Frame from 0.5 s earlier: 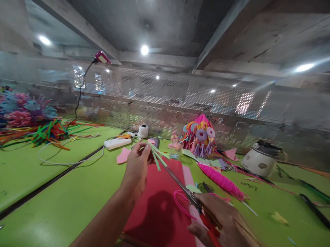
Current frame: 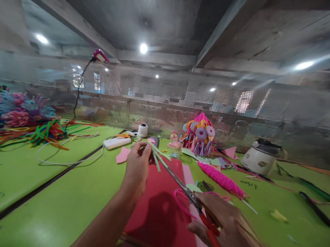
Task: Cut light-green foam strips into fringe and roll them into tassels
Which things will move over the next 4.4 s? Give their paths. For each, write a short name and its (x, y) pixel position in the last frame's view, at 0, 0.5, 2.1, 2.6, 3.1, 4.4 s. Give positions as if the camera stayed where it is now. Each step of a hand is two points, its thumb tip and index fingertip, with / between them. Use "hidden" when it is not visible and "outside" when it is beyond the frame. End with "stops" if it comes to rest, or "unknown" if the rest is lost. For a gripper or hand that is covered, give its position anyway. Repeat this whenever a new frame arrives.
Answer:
right hand: (189, 222)/(194, 210) (189, 223)/(192, 203) unknown

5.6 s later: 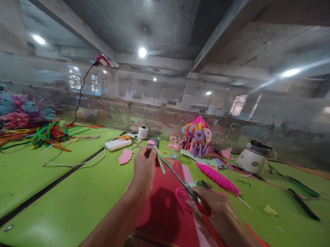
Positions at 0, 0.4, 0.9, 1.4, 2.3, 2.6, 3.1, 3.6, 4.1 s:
light-green foam fringe: (163, 159) (166, 161) (168, 163) (171, 165) (173, 166) (176, 162) (175, 162) (176, 164) (175, 166)
left hand: (158, 147)/(158, 151) (161, 149)/(161, 153) (163, 150)/(161, 155) (166, 152)/(164, 156) (167, 152)/(166, 156) (173, 155)/(170, 152) (167, 155)/(166, 151) (167, 151)/(165, 156) (166, 153)/(166, 156)

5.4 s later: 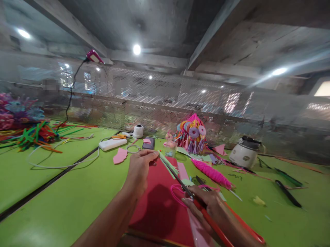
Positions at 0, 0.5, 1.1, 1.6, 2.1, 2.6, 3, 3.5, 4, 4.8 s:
scissors with red and yellow handles: (192, 196) (190, 194) (190, 195) (189, 191) (207, 172) (204, 187) (206, 188) (203, 188) (203, 186) (205, 185)
light-green foam fringe: (168, 165) (169, 165) (169, 166) (163, 160) (167, 169) (186, 190) (188, 192) stops
left hand: (159, 152)/(159, 155) (161, 152)/(160, 154) (162, 153)/(161, 155) (156, 149)/(153, 151) (166, 154)/(164, 157) (184, 171)/(182, 173) (185, 172)/(184, 175) (186, 174)/(185, 177) (188, 175)/(189, 177) (183, 175)/(183, 178)
right hand: (184, 199)/(186, 202) (184, 198)/(188, 204) (186, 200)/(189, 204) (188, 196)/(185, 198) (201, 179)/(194, 175) (192, 191)/(188, 178) (194, 192)/(189, 172) (190, 192)/(189, 178) (191, 189)/(188, 176) (193, 187)/(190, 178)

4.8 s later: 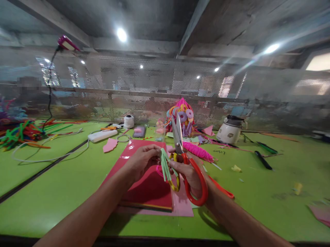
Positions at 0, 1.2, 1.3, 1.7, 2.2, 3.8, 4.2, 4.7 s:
scissors with red and yellow handles: (181, 156) (181, 157) (182, 157) (182, 155) (183, 156) (180, 155) (182, 154) (189, 155)
light-green foam fringe: (166, 165) (165, 169) (166, 168) (166, 171) (170, 171) (166, 174) (169, 173) (164, 179)
left hand: (163, 151)/(163, 154) (168, 154)/(168, 153) (167, 154)/(168, 155) (169, 157)/(168, 161) (170, 159)/(169, 162) (171, 162)/(168, 161) (170, 162)/(167, 154) (169, 165)/(170, 155)
right hand: (170, 160)/(169, 153) (170, 161)/(169, 149) (171, 161)/(170, 150) (169, 159)/(170, 148) (172, 159)/(172, 147) (172, 160)/(170, 149) (173, 156)/(170, 148) (178, 163)/(176, 144)

